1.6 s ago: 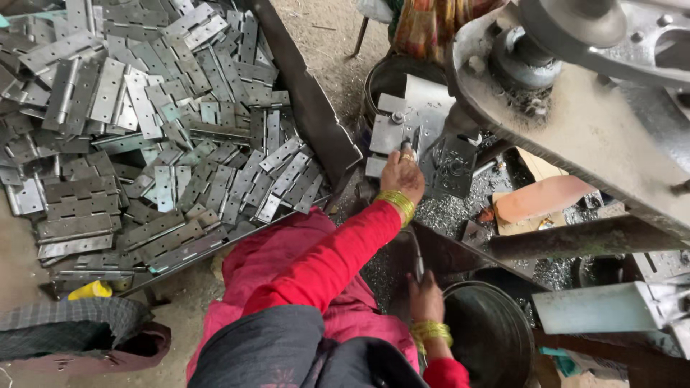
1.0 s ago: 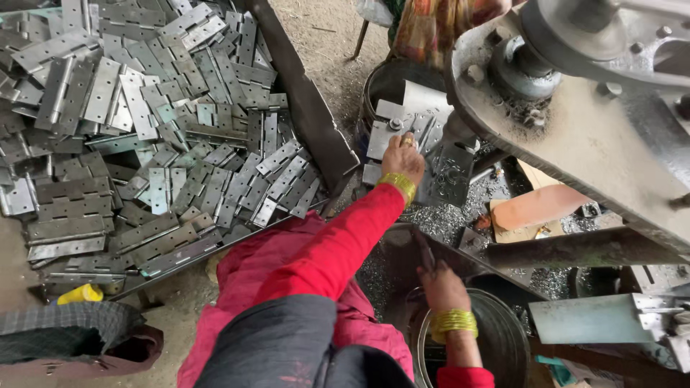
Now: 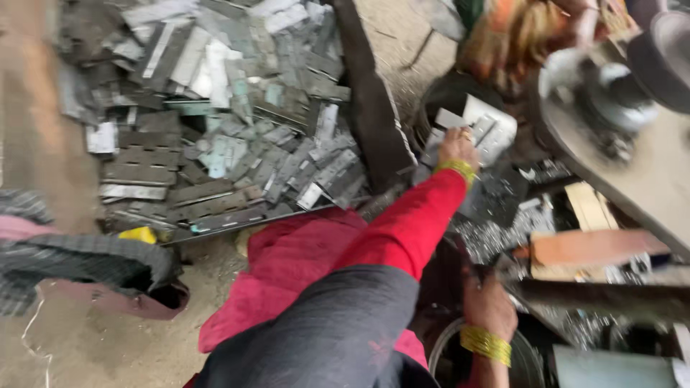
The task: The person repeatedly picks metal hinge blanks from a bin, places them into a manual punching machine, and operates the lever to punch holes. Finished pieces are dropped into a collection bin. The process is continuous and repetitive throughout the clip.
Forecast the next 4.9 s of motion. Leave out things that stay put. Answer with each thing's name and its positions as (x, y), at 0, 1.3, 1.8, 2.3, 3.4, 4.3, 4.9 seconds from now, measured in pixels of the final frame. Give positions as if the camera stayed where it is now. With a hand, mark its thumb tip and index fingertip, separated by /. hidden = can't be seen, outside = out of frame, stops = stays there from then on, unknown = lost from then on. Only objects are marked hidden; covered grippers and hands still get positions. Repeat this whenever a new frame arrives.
bent metal machine lever: (466, 257) (458, 255) (459, 256) (458, 257) (456, 271) (470, 274) (471, 251)
steel hinge: hidden (418, 180) (463, 180) (467, 170) (481, 145) (459, 195) hidden
left hand: (472, 151)/(468, 142) (390, 186)/(406, 175) (453, 214)/(450, 206) (443, 166)/(447, 164) (470, 166)/(465, 170) (487, 217)/(494, 211) (412, 221)/(429, 215)
right hand: (469, 275)/(485, 284) (458, 271)/(474, 269) (456, 273)/(475, 273) (449, 283)/(461, 291) (443, 288)/(452, 294) (494, 266)/(508, 264) (449, 281)/(456, 272)

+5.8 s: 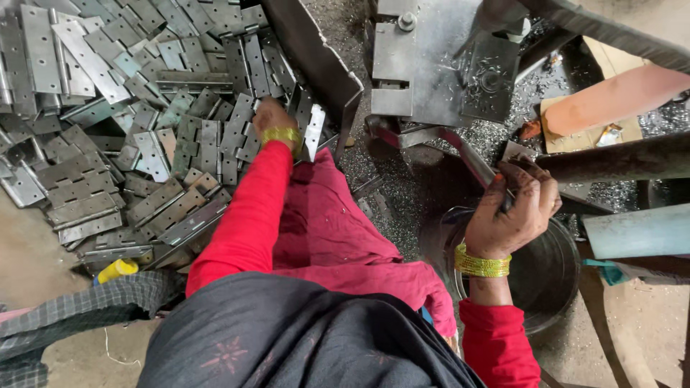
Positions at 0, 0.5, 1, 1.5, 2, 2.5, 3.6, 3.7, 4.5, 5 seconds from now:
bent metal machine lever: (474, 164) (470, 155) (462, 162) (450, 187) (460, 170) (448, 192) (466, 178) (468, 179) (456, 180) (456, 169)
steel hinge: (276, 108) (337, 155) (439, 77) (441, 70) (441, 35) (447, 28) (455, 85) (419, 90) (442, 68) (437, 48)
left hand: (283, 114)/(273, 101) (322, 140)/(320, 128) (428, 113)/(429, 100) (405, 88)/(393, 88) (411, 45)/(424, 36) (403, 36)/(415, 39) (467, 108)/(471, 98) (473, 93)/(472, 87) (434, 112)/(428, 103) (414, 44)/(430, 39)
right hand: (497, 179)/(503, 169) (492, 169)/(498, 161) (479, 186)/(480, 175) (445, 203)/(460, 208) (447, 197)/(463, 202) (445, 197)/(458, 203) (489, 163)/(531, 147) (490, 164)/(527, 146) (446, 195)/(460, 199) (452, 193)/(461, 196)

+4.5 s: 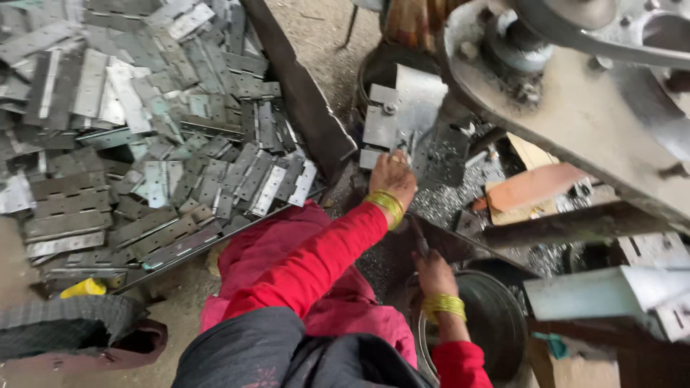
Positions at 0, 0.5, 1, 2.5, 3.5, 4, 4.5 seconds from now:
bent metal machine lever: (420, 239) (420, 231) (414, 244) (426, 229) (437, 217) (428, 231) (422, 224)
steel hinge: (413, 147) (411, 132) (415, 118) (417, 113) stops
steel hinge: hidden hidden hidden (227, 150) (355, 141) (409, 165) (362, 142)
left hand: (405, 178)/(401, 172) (394, 127)/(405, 125) (392, 119)/(406, 119) (246, 158)/(234, 142) (329, 178)/(333, 157) (418, 196)/(425, 175) (364, 175)/(374, 153)
right hand: (413, 250)/(423, 256) (417, 251)/(424, 256) (414, 252)/(423, 254) (423, 250)/(436, 248) (393, 195)/(415, 166) (421, 240)/(436, 229) (421, 239)/(435, 227)

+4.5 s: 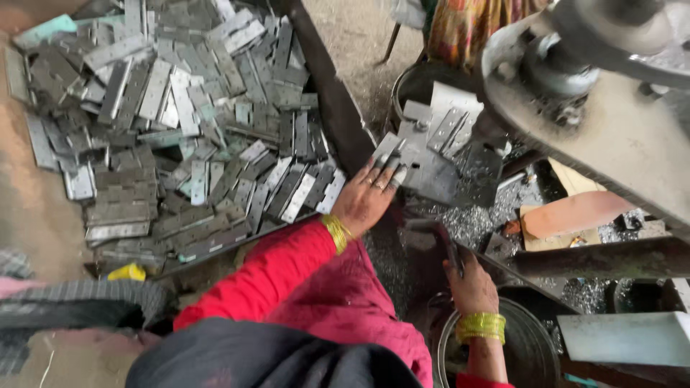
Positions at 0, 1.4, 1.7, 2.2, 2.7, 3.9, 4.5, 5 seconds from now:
bent metal machine lever: (448, 244) (449, 249) (444, 257) (451, 252) (452, 242) (442, 262) (460, 238) (460, 243)
steel hinge: (392, 157) (442, 171) (443, 170) (443, 168) (442, 153) (457, 125) (445, 184) (472, 221)
left hand: (391, 189)/(403, 169) (429, 202)/(427, 195) (431, 201)/(429, 202) (436, 204)/(433, 205) (444, 167)/(447, 167) (440, 144)/(439, 147) (418, 221)/(421, 200) (464, 218)/(457, 194)
right hand: (447, 260)/(463, 248) (441, 268)/(460, 263) (440, 274)/(454, 279) (445, 272)/(458, 270) (446, 266)/(462, 267) (432, 283)/(444, 288) (480, 225)/(501, 220) (473, 230)/(479, 229)

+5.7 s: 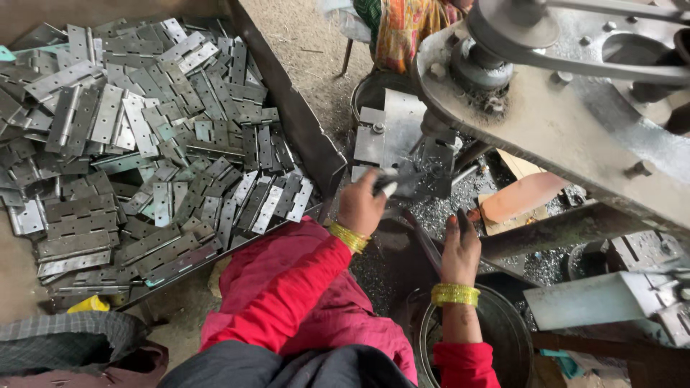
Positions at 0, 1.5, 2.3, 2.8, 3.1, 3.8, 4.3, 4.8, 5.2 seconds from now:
bent metal machine lever: (424, 239) (411, 253) (421, 241) (410, 256) (424, 246) (410, 222) stops
steel hinge: (400, 180) (401, 151) (403, 125) (403, 125) (408, 126) (402, 142) stops
steel hinge: hidden hidden hidden hidden hidden hidden hidden (357, 210) (364, 125)
left hand: (396, 196)/(392, 186) (390, 154)/(390, 153) (391, 139)/(397, 133) (381, 116)/(388, 119) (397, 149)/(397, 150) (367, 207)/(366, 191) (366, 266)/(371, 254) (345, 203)/(369, 208) (365, 146)/(366, 148)
right hand: (452, 215)/(458, 209) (410, 263)/(427, 263) (415, 264)/(428, 265) (409, 268)/(420, 272) (424, 257)/(440, 252) (420, 238)/(429, 241) (417, 267)/(435, 251) (444, 287)/(456, 271) (442, 311)/(449, 295)

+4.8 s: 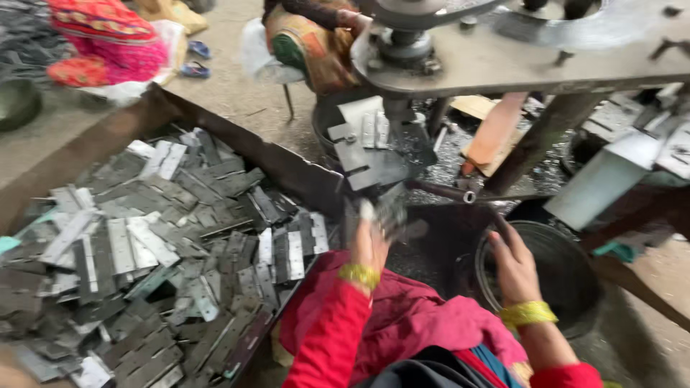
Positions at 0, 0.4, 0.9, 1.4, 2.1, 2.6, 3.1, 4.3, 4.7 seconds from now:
steel hinge: (379, 213) (345, 141) (346, 131) (347, 123) hidden hidden hidden hidden hidden
left hand: (366, 213)/(388, 207) (355, 156)/(356, 159) (494, 174)/(488, 172) (341, 139)/(340, 132) (367, 109)/(369, 108) (353, 139)/(352, 136) unknown
right hand: (494, 236)/(494, 218) (503, 261)/(500, 243) (445, 179)/(448, 173) (469, 184)/(462, 168) (471, 182)/(463, 167) (470, 187)/(467, 180) (468, 189)/(465, 180) (428, 181)/(419, 162) (381, 271)/(374, 270)

